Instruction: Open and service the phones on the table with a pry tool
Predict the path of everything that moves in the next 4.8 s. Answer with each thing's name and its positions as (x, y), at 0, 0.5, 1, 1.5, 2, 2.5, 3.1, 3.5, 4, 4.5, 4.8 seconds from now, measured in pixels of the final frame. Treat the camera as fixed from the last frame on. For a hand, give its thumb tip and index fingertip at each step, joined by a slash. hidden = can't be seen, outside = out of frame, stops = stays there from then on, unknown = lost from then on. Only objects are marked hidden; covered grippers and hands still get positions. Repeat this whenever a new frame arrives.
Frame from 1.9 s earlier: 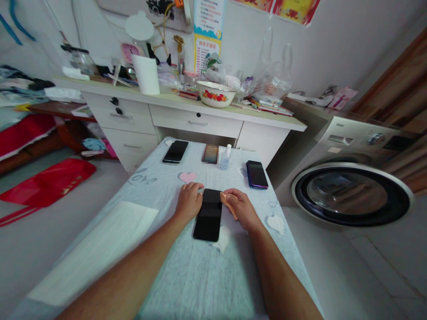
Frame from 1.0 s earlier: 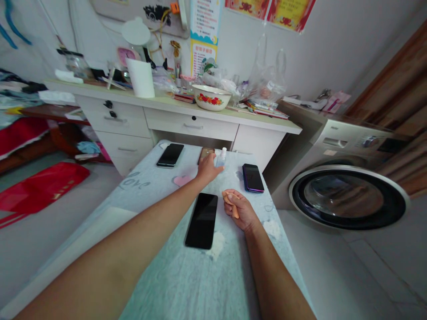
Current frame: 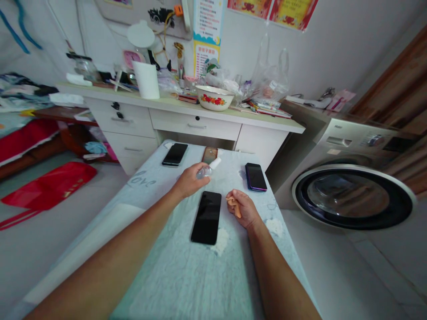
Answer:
small clear spray bottle: (207, 170) (207, 205) (203, 203) (193, 192) (194, 190) (197, 199) stops
clear spray bottle cap: (217, 162) (218, 198) (230, 192) hidden hidden hidden hidden hidden hidden hidden hidden
small orange cloth: (235, 207) (229, 213) (234, 207) (232, 205) (231, 203) (219, 205) stops
left hand: (209, 178)/(210, 170) (206, 212)/(211, 203) (207, 211)/(207, 196) (197, 198)/(200, 184) (198, 198)/(198, 178) (202, 204)/(207, 184) stops
right hand: (232, 192)/(228, 198) (223, 196)/(219, 195) (230, 190)/(229, 191) (233, 196)/(234, 190) (229, 195)/(230, 189) (218, 195)/(218, 193) stops

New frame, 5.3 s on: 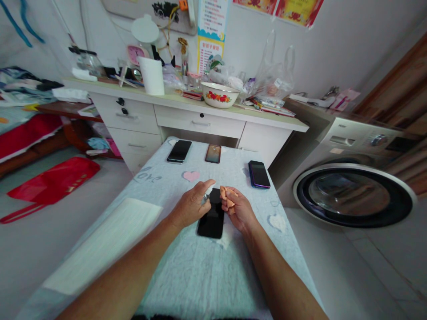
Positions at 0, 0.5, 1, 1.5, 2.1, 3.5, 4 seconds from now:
clear spray bottle cap: hidden hidden hidden hidden (239, 192) (220, 187) (216, 188)
small orange cloth: (227, 198) (227, 198) (227, 198) (242, 199) hidden (226, 204) (223, 204)
right hand: (226, 191)/(226, 190) (227, 191)/(226, 190) (227, 191)/(226, 190) (242, 185)/(241, 190) (237, 194)/(236, 190) (225, 193)/(223, 183) (222, 196)/(219, 185)

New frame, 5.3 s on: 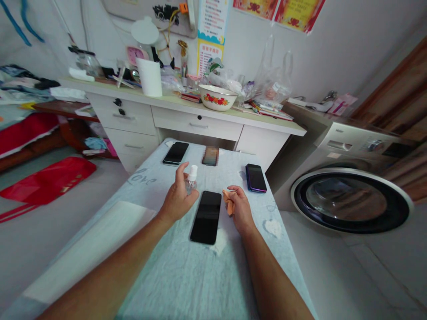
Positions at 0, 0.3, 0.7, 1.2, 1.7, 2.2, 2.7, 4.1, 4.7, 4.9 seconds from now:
small clear spray bottle: (191, 180) (206, 170) (223, 163) (228, 158) (228, 162) stops
clear spray bottle cap: (194, 170) (209, 164) (225, 157) (230, 151) stops
small orange cloth: (229, 204) (229, 202) (228, 203) (228, 203) (223, 197) (220, 197) (219, 196) (218, 198) (215, 196) (209, 194)
left hand: (196, 190)/(189, 165) (211, 178)/(210, 170) (227, 170)/(226, 160) (231, 163)/(230, 156) (220, 172)/(222, 162) (198, 196)/(203, 189) stops
right hand: (230, 193)/(229, 189) (228, 193)/(228, 193) (228, 193)/(227, 193) (227, 192)/(226, 193) (223, 196)/(222, 196) (221, 196)/(219, 195) (221, 195)/(217, 194) (219, 199)/(215, 198) (215, 195)/(212, 196) (209, 194)/(207, 195)

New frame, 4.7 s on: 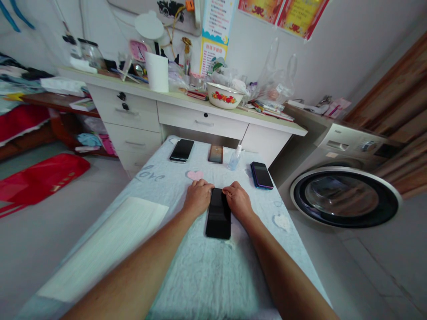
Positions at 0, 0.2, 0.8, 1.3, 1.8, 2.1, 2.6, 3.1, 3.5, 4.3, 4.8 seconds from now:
small orange cloth: (224, 192) (219, 190) (217, 189) (216, 189) (212, 196) (211, 207) (209, 228) (215, 214) (221, 198) (214, 209) (208, 230)
right hand: (225, 191)/(222, 192) (219, 190)/(216, 191) (219, 189)/(215, 190) (217, 189)/(213, 189) (215, 196)/(209, 198) (214, 206)/(207, 209) (211, 227)/(206, 235) (219, 214)/(211, 216) (224, 197)/(218, 197) (218, 209)/(210, 211) (213, 228)/(207, 236)

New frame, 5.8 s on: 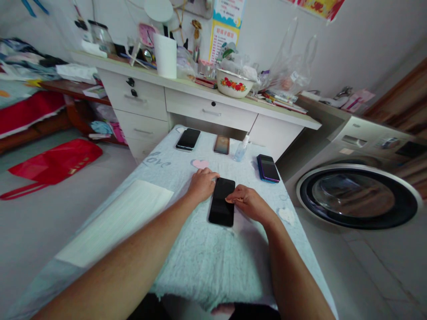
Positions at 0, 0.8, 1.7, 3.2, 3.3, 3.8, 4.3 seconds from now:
small orange cloth: (229, 201) (233, 193) (229, 223) (232, 205) (231, 202) (231, 196) (228, 209)
right hand: (233, 200)/(224, 203) (234, 194)/(229, 193) (232, 224)/(225, 227) (234, 206)/(228, 206) (233, 203)/(228, 204) (233, 197)/(227, 195) (234, 211)/(222, 209)

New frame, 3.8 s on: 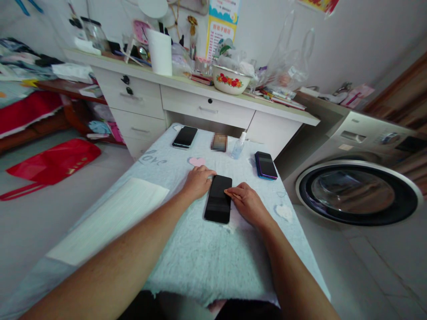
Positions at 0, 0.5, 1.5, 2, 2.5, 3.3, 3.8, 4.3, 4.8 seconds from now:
small orange cloth: (228, 193) (224, 206) (230, 184) (227, 179) (219, 177) (230, 178) (233, 179) (227, 183) (222, 196)
right hand: (229, 194)/(223, 192) (230, 208)/(218, 206) (232, 186)/(226, 183) (231, 180)/(224, 178) (222, 177)/(215, 176) (231, 178)/(227, 177) (234, 180)/(229, 178) (229, 185)/(222, 183) (225, 197)/(215, 198)

